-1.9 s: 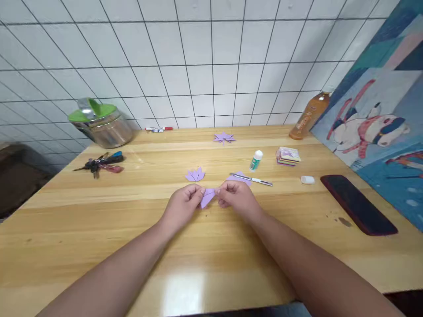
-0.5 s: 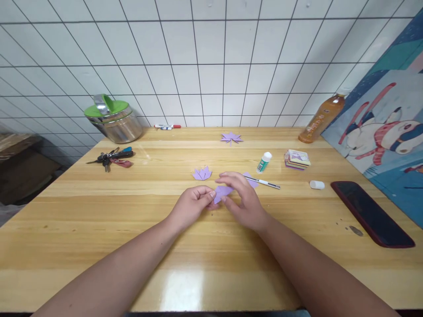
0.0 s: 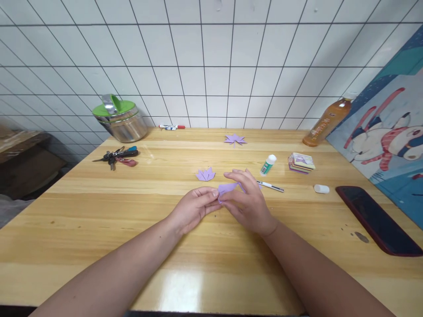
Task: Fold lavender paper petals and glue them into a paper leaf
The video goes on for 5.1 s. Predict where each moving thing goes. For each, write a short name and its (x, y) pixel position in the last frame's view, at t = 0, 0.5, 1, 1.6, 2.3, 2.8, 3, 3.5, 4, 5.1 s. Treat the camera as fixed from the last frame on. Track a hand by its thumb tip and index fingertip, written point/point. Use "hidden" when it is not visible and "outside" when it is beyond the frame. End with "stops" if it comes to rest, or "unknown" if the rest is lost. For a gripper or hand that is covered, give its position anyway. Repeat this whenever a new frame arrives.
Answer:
folded lavender paper petal: (226, 190) (223, 185) (223, 187) (222, 186) (222, 187) (221, 193) stops
left hand: (218, 193)/(221, 193) (223, 195)/(218, 194) (224, 194)/(223, 201) (224, 196)/(223, 205) (225, 197)/(225, 206) (222, 197)/(222, 202) (221, 196)/(220, 202) (221, 198)/(222, 195) (222, 198)/(223, 195) (223, 195)/(221, 201)
right hand: (225, 200)/(221, 200) (226, 191)/(226, 192) (226, 190)/(228, 194) (223, 193)/(226, 184) (225, 193)/(227, 199) (228, 193)/(228, 202) (219, 202)/(220, 189) (228, 194)/(221, 187) (226, 203)/(215, 191) (230, 196)/(219, 193)

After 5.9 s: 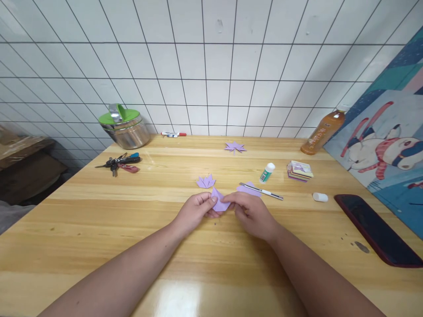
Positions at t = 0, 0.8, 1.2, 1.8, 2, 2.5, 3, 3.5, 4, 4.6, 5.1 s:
left hand: (220, 198)/(222, 204) (225, 209)/(225, 205) (226, 208)/(226, 204) (227, 208)/(228, 204) (228, 206)/(226, 202) (228, 204)/(226, 202) (227, 204)/(227, 202) (225, 202)/(226, 200) (222, 201)/(223, 201) (222, 204)/(223, 199) (227, 207)/(225, 201)
right hand: (236, 209)/(220, 200) (227, 208)/(221, 206) (226, 207)/(221, 205) (226, 203)/(225, 197) (223, 202)/(227, 194) (226, 200)/(223, 197) (227, 197)/(223, 197) (225, 199)/(222, 195) (224, 203)/(218, 201) (226, 201)/(219, 194) (222, 201)/(224, 202)

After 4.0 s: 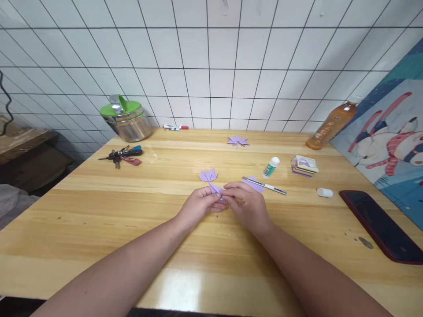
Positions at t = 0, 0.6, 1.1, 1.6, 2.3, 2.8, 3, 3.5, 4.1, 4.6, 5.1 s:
folded lavender paper petal: (216, 191) (215, 190) (221, 191) (222, 190) (225, 194) (223, 194) (224, 191) (222, 193) (223, 191) (223, 199) (227, 202)
left hand: (224, 194)/(226, 195) (224, 197)/(225, 193) (229, 200)/(228, 195) (227, 201)/(226, 203) (229, 200)/(228, 205) (229, 201)/(227, 203) (230, 198)/(230, 201) (230, 198)/(228, 201) (226, 195)/(224, 195) (227, 202)/(226, 204) (225, 197)/(224, 201)
right hand: (226, 196)/(220, 194) (229, 195)/(221, 187) (224, 194)/(226, 196) (225, 190)/(228, 199) (232, 188)/(231, 194) (231, 187)/(229, 191) (232, 184)/(230, 191) (229, 190)/(228, 194) (231, 186)/(234, 195) (226, 197)/(225, 198) (227, 193)/(229, 197)

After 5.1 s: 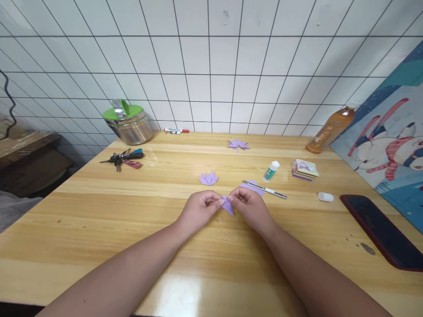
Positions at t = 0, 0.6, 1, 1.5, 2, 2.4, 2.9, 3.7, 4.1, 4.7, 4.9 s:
left hand: (225, 201)/(225, 205) (228, 207)/(226, 212) (229, 209)/(232, 213) (228, 202)/(228, 204) (229, 204)/(229, 203) (227, 203)/(226, 203) (225, 202)/(223, 203) (224, 200)/(222, 199) (226, 202)/(224, 202) stops
right hand: (228, 197)/(230, 201) (225, 203)/(225, 204) (225, 200)/(230, 204) (229, 201)/(222, 195) (230, 201)/(226, 195) (232, 203)/(228, 186) (231, 202)/(226, 202) (232, 204)/(225, 202) (231, 202)/(225, 192) (228, 206)/(221, 200) (230, 203)/(224, 205)

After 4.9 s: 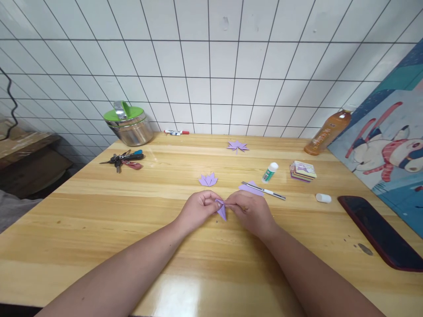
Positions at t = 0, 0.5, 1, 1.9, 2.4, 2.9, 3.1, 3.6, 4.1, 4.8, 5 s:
left hand: (225, 203)/(223, 204) (224, 201)/(223, 201) (226, 204)/(226, 200) (225, 206)/(224, 204) (224, 207)/(222, 202) (225, 206)/(224, 209) (223, 206)/(223, 209) (226, 204)/(224, 206) (231, 210)/(228, 207) stops
right hand: (229, 204)/(223, 206) (229, 207)/(223, 191) (230, 201)/(228, 198) (232, 198)/(228, 203) (227, 201)/(227, 207) (229, 201)/(231, 207) (237, 200)/(224, 195) (227, 210)/(223, 208) (227, 203)/(227, 205) (228, 202)/(227, 202) (230, 200)/(226, 203)

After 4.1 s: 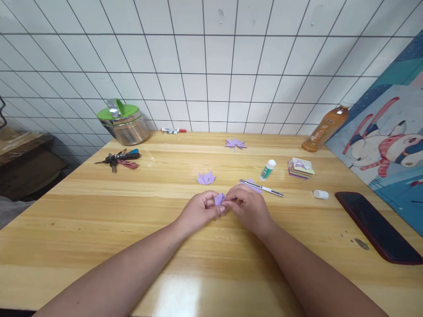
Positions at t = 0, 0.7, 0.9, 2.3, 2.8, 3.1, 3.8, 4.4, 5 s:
left hand: (228, 208)/(226, 206) (229, 208)/(225, 208) (228, 206)/(226, 206) (227, 210)/(225, 212) (226, 207)/(224, 214) (223, 199)/(225, 209) (228, 206)/(228, 210) (227, 208)/(226, 214) (222, 199)/(218, 202)
right hand: (225, 201)/(225, 203) (226, 200)/(224, 200) (228, 198)/(224, 201) (224, 200)/(225, 202) (225, 200)/(226, 202) (224, 198)/(227, 205) (228, 193)/(231, 200) (228, 192)/(235, 200) (223, 199)/(224, 204)

